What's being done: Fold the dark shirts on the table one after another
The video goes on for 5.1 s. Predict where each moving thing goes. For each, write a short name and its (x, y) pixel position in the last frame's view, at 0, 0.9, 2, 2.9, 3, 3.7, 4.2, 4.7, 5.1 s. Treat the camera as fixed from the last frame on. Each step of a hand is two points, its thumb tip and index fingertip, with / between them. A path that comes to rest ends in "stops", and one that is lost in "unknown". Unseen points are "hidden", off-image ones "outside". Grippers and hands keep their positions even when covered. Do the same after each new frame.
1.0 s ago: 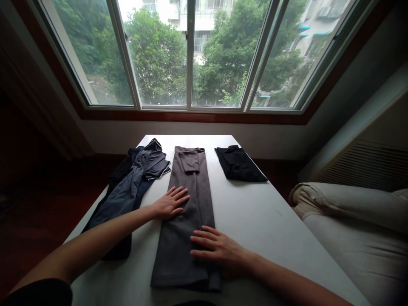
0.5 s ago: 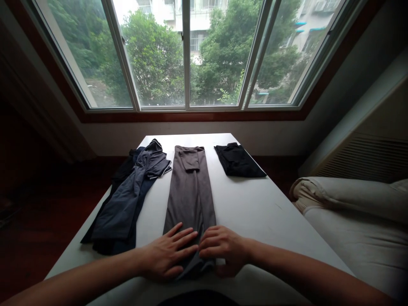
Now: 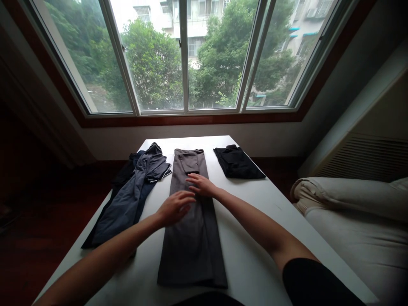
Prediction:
left hand: (189, 209)/(197, 203) (161, 296)/(186, 277) (167, 263)/(186, 240) (178, 232)/(178, 240) (181, 237)/(177, 244) (183, 241)/(177, 243) (180, 246)/(188, 243) stops
right hand: (190, 190)/(186, 182) (224, 286)/(201, 272) (217, 238)/(205, 226) (215, 199)/(205, 212) (204, 187)/(201, 191) (193, 180)/(192, 172) (193, 180)/(191, 172) unknown

